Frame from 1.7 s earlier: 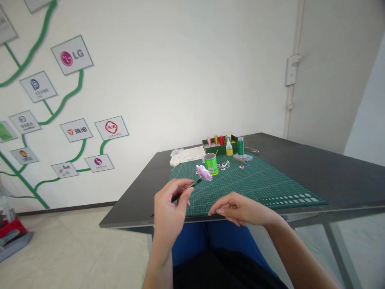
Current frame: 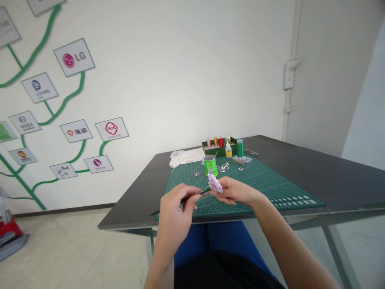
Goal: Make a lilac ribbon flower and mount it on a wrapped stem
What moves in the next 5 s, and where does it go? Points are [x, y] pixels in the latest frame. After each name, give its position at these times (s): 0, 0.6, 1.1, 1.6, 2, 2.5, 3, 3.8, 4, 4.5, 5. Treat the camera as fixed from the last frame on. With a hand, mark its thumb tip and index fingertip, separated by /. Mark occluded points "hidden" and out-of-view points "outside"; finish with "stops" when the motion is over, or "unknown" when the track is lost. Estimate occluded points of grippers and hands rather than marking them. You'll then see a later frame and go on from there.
lilac ribbon flower on a green thread-wrapped stem: [212, 186] [208, 183] [217, 187] [214, 186] [215, 188] [233, 208] [228, 199] [215, 186] [225, 195] [227, 196] [213, 183]
left hand: [196, 193]/[203, 195] [200, 192]/[203, 190] [205, 195]/[211, 195] [203, 194]/[209, 193] [202, 193]/[210, 194] [215, 208]/[223, 211] [212, 201]/[216, 207] [202, 191]/[208, 193] [209, 197]/[216, 201] [211, 197]/[216, 203] [201, 190]/[206, 191]
right hand: [209, 195]/[203, 199] [228, 196]/[217, 193] [219, 196]/[215, 184] [209, 206]/[201, 199] [217, 230]/[196, 231] [227, 181]/[211, 185] [218, 193]/[210, 195] [229, 237]/[215, 246] [231, 220]/[212, 226] [218, 179]/[210, 181] [222, 210]/[211, 214]

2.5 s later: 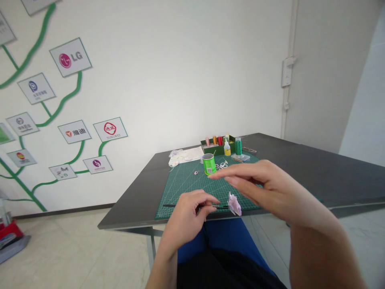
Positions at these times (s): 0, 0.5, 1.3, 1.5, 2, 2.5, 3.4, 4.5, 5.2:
lilac ribbon flower on a green thread-wrapped stem: [230, 206] [225, 197] [213, 184] [223, 193] [224, 194] [211, 182] [209, 181] [220, 193] [214, 187]
left hand: [213, 206]/[221, 208] [210, 199]/[214, 205] [200, 190]/[206, 191] [207, 195]/[214, 199] [209, 195]/[214, 201] [199, 189]/[204, 189] [199, 189]/[202, 188] [206, 197]/[210, 201] [202, 194]/[205, 195]
right hand: [224, 178]/[208, 183] [216, 191]/[208, 193] [227, 234]/[213, 243] [228, 217]/[209, 223] [216, 177]/[208, 179] [220, 207]/[210, 212] [206, 200]/[199, 191] [204, 156]/[194, 158] [213, 205]/[207, 209]

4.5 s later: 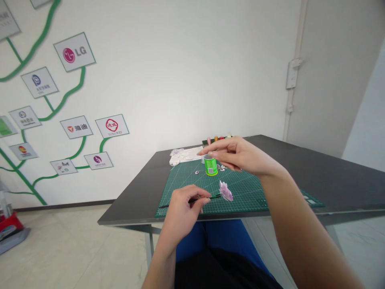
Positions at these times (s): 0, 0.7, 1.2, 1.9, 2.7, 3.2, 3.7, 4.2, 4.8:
lilac ribbon flower on a green thread-wrapped stem: [222, 193] [216, 188] [212, 184] [221, 193] [212, 184] [210, 182] [210, 183] [209, 181] [220, 188]
left hand: [208, 197]/[212, 202] [204, 194]/[207, 195] [200, 191]/[205, 192] [206, 195]/[212, 201] [202, 191]/[205, 191] [203, 191]/[204, 189] [201, 191]/[205, 189] [199, 189]/[202, 188] [206, 197]/[210, 202]
right hand: [207, 156]/[197, 157] [214, 205]/[208, 209] [229, 236]/[221, 244] [211, 170]/[200, 174] [216, 206]/[207, 210] [219, 189]/[218, 190] [207, 204]/[202, 192] [210, 208]/[200, 210] [223, 197]/[207, 203]

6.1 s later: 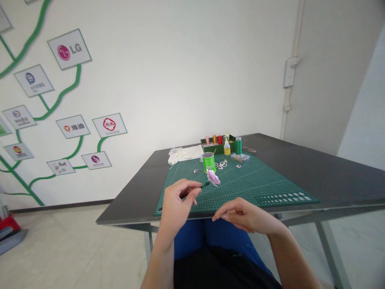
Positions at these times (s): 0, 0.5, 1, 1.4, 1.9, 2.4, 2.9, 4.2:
lilac ribbon flower on a green thread-wrapped stem: [211, 181] [216, 186] [220, 190] [215, 186] [213, 183] [209, 181] [207, 179] [219, 189]
left hand: [199, 188]/[203, 189] [205, 191]/[206, 193] [206, 193]/[210, 198] [203, 191]/[206, 196] [203, 191]/[205, 191] [200, 189]/[201, 188] [198, 187]/[200, 187] [205, 194]/[207, 200]
right hand: [217, 217]/[213, 225] [226, 225]/[214, 233] [211, 170]/[202, 174] [211, 189]/[204, 194] [218, 199]/[208, 201] [214, 192]/[210, 188] [208, 202]/[198, 202] [203, 173]/[198, 174]

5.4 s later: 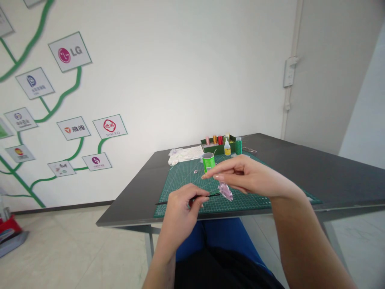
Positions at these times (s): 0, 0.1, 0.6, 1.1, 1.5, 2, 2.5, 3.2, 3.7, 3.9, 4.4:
lilac ribbon flower on a green thread-wrapped stem: [221, 193] [221, 193] [215, 185] [208, 181] [208, 180] [207, 180] [209, 180] [218, 190] [224, 195] [216, 188] [216, 186]
left hand: [206, 194]/[210, 199] [206, 194]/[211, 199] [201, 191]/[207, 191] [201, 190]/[202, 188] [199, 189]/[201, 187] [197, 189]/[202, 188] [198, 188]/[202, 190] [203, 193]/[209, 199] [208, 196]/[211, 203] [203, 193]/[205, 198] [203, 191]/[204, 195]
right hand: [212, 179]/[201, 181] [210, 175]/[200, 179] [213, 190]/[206, 193] [224, 195]/[213, 192] [216, 196]/[211, 188] [208, 206]/[197, 208] [216, 228]/[196, 234] [213, 175]/[203, 186] [206, 170]/[202, 173] [210, 194]/[207, 201] [233, 244]/[215, 252]

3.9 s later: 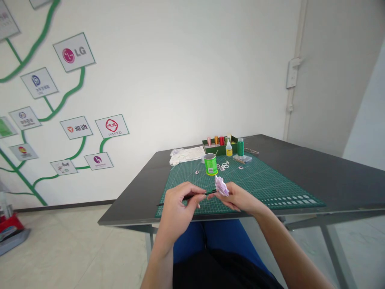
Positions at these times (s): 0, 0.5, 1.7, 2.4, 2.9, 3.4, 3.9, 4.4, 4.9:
lilac ribbon flower on a green thread-wrapped stem: [218, 189] [217, 187] [223, 192] [211, 182] [213, 183] [213, 182] [219, 182] [224, 191] [215, 185]
left hand: [204, 193]/[206, 198] [204, 192]/[205, 195] [208, 196]/[210, 202] [203, 191]/[205, 190] [203, 191]/[207, 191] [201, 189]/[207, 191] [205, 193]/[211, 196] [209, 196]/[214, 200] [202, 191]/[206, 192]
right hand: [212, 195]/[208, 202] [234, 245]/[216, 253] [212, 180]/[205, 185] [223, 188]/[218, 193] [207, 201]/[202, 191] [209, 204]/[200, 206] [218, 193]/[205, 198] [205, 159]/[198, 163] [212, 201]/[206, 204]

